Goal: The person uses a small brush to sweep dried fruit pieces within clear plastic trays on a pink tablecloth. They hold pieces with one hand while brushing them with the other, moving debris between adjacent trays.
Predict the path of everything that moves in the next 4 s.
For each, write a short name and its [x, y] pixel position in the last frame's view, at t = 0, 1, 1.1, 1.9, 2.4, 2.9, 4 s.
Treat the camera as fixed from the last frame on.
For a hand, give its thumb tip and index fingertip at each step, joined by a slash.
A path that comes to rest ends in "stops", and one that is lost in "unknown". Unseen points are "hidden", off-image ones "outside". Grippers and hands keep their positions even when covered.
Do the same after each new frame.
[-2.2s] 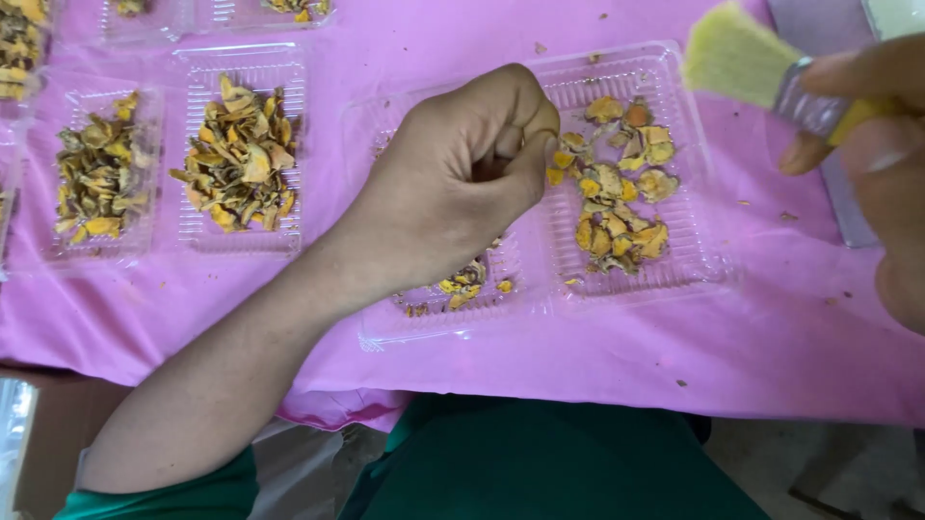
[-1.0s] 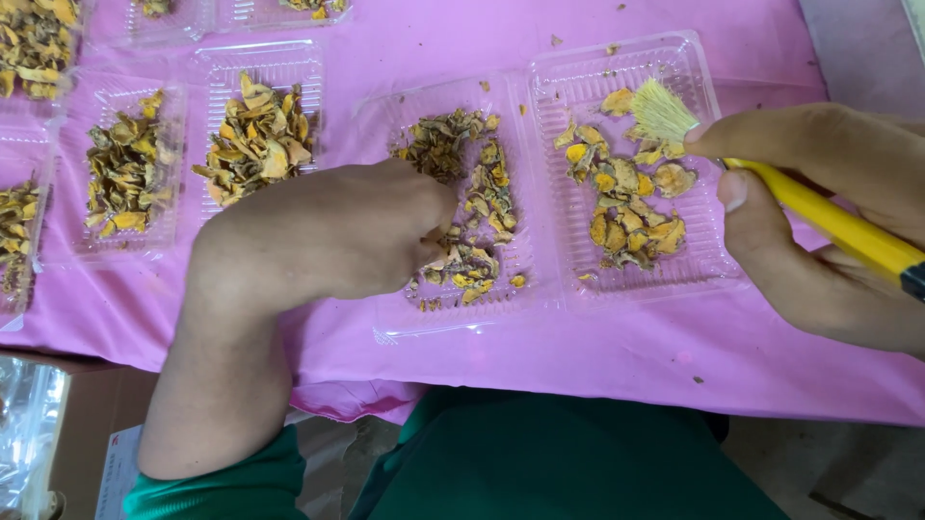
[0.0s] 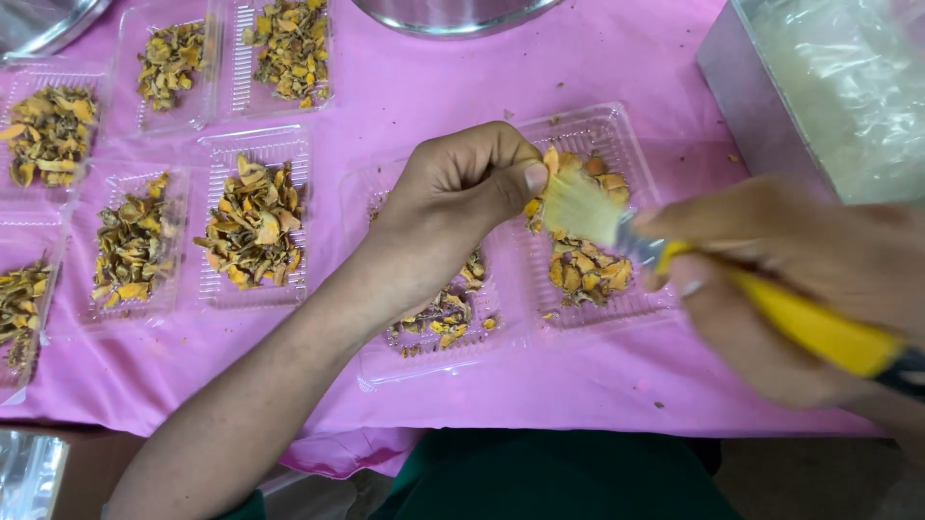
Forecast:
yellow-handled paintbrush: [682, 260] [645, 188] [657, 186] [709, 237] [712, 247] [664, 223] [692, 221]
dried orange fruit slice: [551, 162] [573, 225] [577, 220] [547, 190] [537, 182] hidden hidden
left hand: [543, 168]/[531, 199] [561, 219]/[567, 235] [562, 213]/[551, 243] [538, 218]/[509, 224] [534, 201]/[512, 221] [446, 227]/[436, 252] [534, 234]/[525, 249]
right hand: [671, 252]/[636, 270] [592, 221]/[591, 208] [595, 218]/[596, 208] [668, 257]/[646, 203] [685, 251]/[661, 236] [646, 220]/[630, 199] [685, 229]/[658, 186]

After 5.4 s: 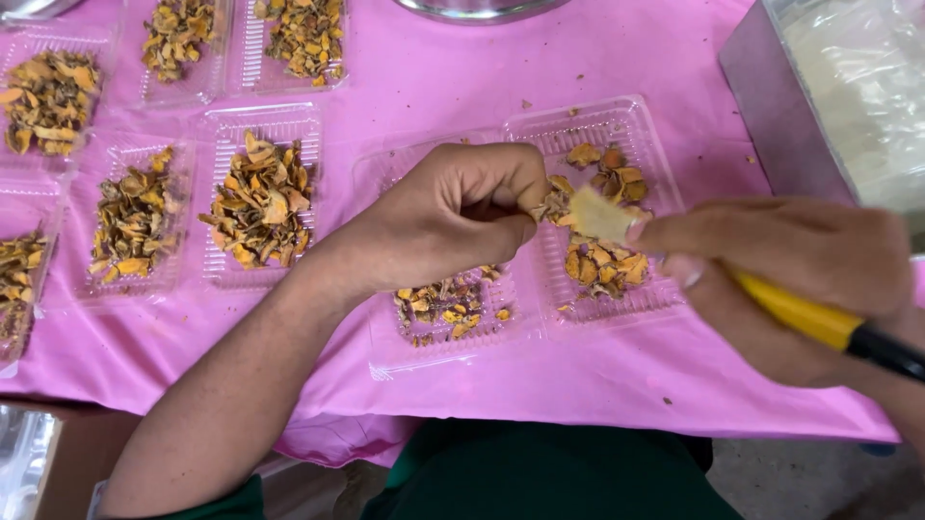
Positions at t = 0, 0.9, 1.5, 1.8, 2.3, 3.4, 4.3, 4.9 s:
yellow-handled paintbrush: [701, 260] [650, 229] [656, 223] [684, 211] [759, 154] [654, 231] [642, 230] [665, 279]
dried orange fruit slice: [546, 209] [588, 252] [597, 228] [601, 223] hidden hidden hidden hidden
dried orange fruit slice: hidden hidden hidden hidden hidden [592, 243] [584, 221] [541, 200]
left hand: [529, 228]/[509, 235] [572, 265]/[581, 287] [591, 255]/[575, 289] [584, 230]/[584, 239] [501, 200]/[496, 181] [578, 252]/[561, 262] [566, 235]/[580, 226] [534, 200]/[505, 226]
right hand: [682, 265]/[651, 239] [602, 245]/[600, 230] [608, 242]/[603, 222] [625, 221]/[610, 210] [727, 165]/[690, 146] [591, 257]/[604, 228] [614, 248]/[600, 237] [661, 256]/[639, 263]

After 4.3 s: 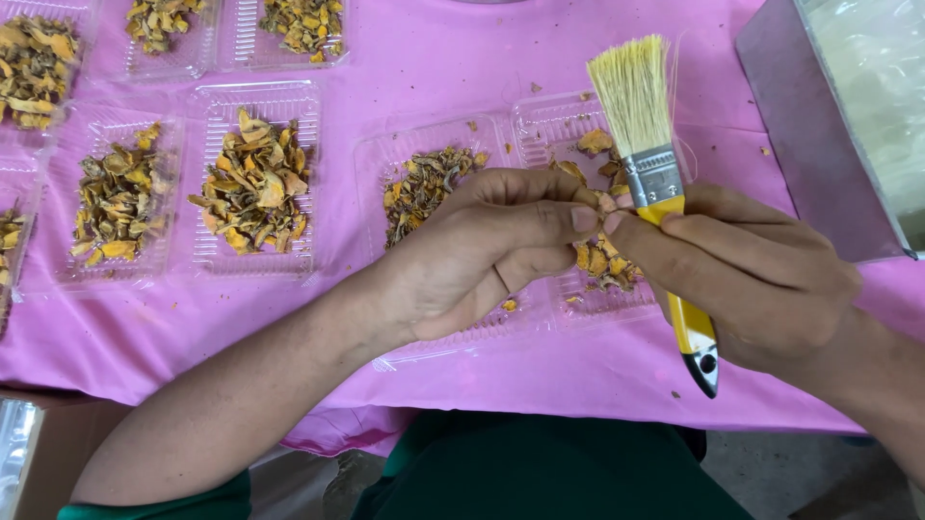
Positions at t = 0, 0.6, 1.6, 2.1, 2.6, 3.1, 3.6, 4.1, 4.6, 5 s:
yellow-handled paintbrush: [665, 220] [684, 271] [661, 215] [685, 206] [699, 241] [779, 246] [737, 214] [703, 237] [679, 243] [669, 244]
dried orange fruit slice: [604, 209] [561, 186] [590, 222] [609, 228] [564, 179] [570, 181] hidden hidden hidden hidden
left hand: [586, 223]/[600, 215] [552, 187]/[524, 212] [580, 226]/[576, 245] [597, 236]/[590, 251] [557, 194]/[533, 212] [563, 193]/[549, 207] [437, 214]/[418, 219] [425, 251]/[456, 255] [464, 258]/[455, 276] [455, 247]/[449, 274]
right hand: [634, 238]/[620, 226] [681, 247]/[657, 254] [612, 241]/[609, 224] [629, 229]/[625, 217] [722, 243]/[660, 219] [796, 253]/[726, 199] [740, 227]/[704, 174] [707, 217]/[658, 214] [672, 227]/[636, 217] [664, 236]/[625, 226]

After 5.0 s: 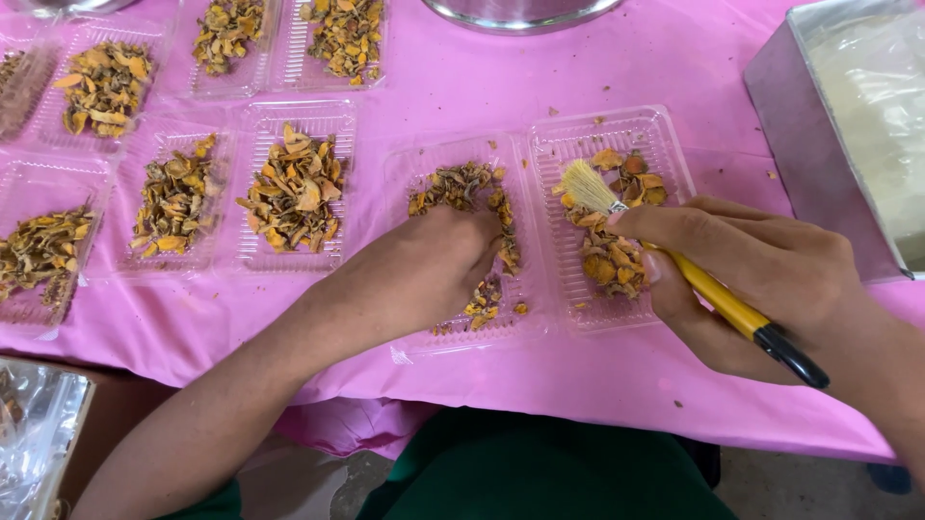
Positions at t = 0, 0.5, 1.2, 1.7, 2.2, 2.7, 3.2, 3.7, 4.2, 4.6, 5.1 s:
yellow-handled paintbrush: [665, 251] [727, 164] [683, 187] [726, 223] [704, 263] [650, 214] [661, 205] [665, 213] [715, 239] [726, 233] [678, 238]
dried orange fruit slice: hidden [653, 184] [610, 217] [577, 179] [577, 182] [594, 220] [609, 219] [610, 214] [575, 178] hidden hidden
left hand: [472, 252]/[465, 276] [650, 176]/[667, 204] [596, 223]/[594, 234] [570, 188]/[546, 198] [568, 191]/[558, 202] [595, 225]/[599, 235] [595, 233]/[590, 239] [600, 238]/[587, 242] [566, 182]/[558, 197] [532, 201]/[529, 202] [425, 239]/[412, 243]
right hand: [661, 244]/[625, 233] [629, 224]/[657, 166] [595, 240]/[630, 201] [727, 284]/[693, 206] [694, 240]/[654, 244] [603, 239]/[607, 221] [616, 222]/[624, 215] [623, 224]/[634, 213] [696, 247]/[675, 255] [719, 228]/[689, 194] [669, 234]/[654, 224]

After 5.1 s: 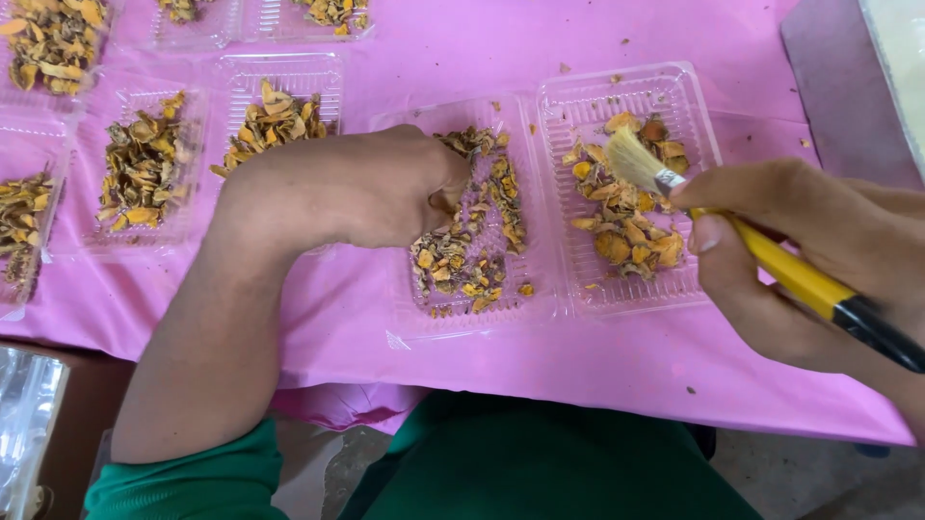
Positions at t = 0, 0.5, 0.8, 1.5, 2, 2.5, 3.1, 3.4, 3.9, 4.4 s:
yellow-handled paintbrush: [715, 217] [712, 235] [710, 233] [704, 242] [701, 248] [720, 187] [726, 181] [708, 192] [698, 202] [738, 189]
dried orange fruit slice: hidden hidden hidden hidden hidden [587, 175] [651, 187] [644, 186] [638, 190] [621, 193]
left hand: [424, 213]/[409, 218] [431, 189]/[416, 196] [457, 161]/[404, 168] [431, 191]/[421, 205] [472, 173]/[453, 188] [581, 172]/[552, 194] [629, 187]/[634, 211] [631, 196]/[645, 214] [632, 192]/[613, 221] [612, 194]/[578, 212]
right hand: [706, 211]/[688, 200] [695, 228]/[673, 213] [699, 225]/[674, 214] [689, 228]/[663, 224] [683, 233]/[661, 227] [673, 208]/[660, 179] [671, 195]/[678, 196] [648, 201]/[663, 213] [645, 215]/[651, 215] [707, 243]/[695, 203]

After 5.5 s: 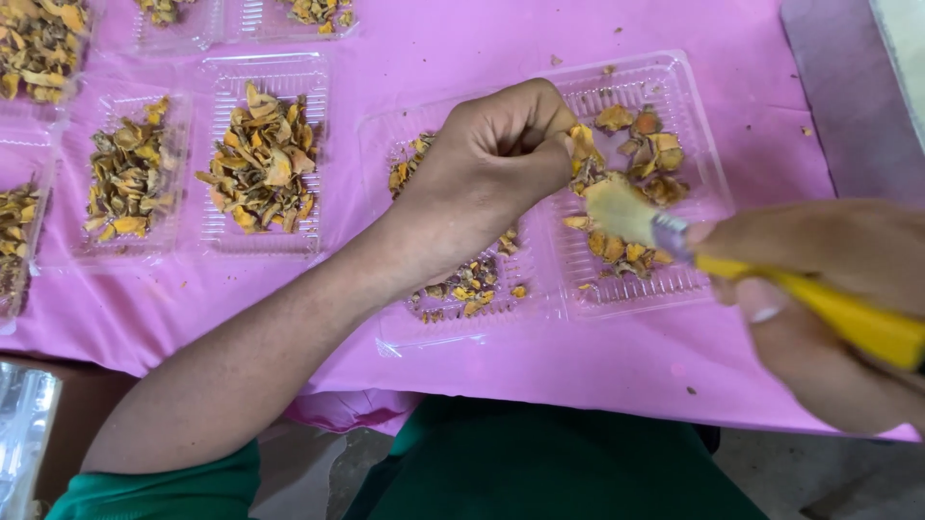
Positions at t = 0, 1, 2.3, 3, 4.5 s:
yellow-handled paintbrush: [730, 266] [693, 179] [768, 207] [703, 221] [698, 226]
dried orange fruit slice: [581, 143] [624, 190] hidden hidden hidden
left hand: [581, 142]/[541, 169] [614, 203]/[604, 218] [437, 156]/[436, 164] [439, 172]/[415, 196] [404, 187]/[435, 190]
right hand: [746, 283]/[690, 259] [642, 191]/[645, 181] [771, 198]/[731, 163] [704, 217]/[672, 195] [693, 217]/[669, 198]

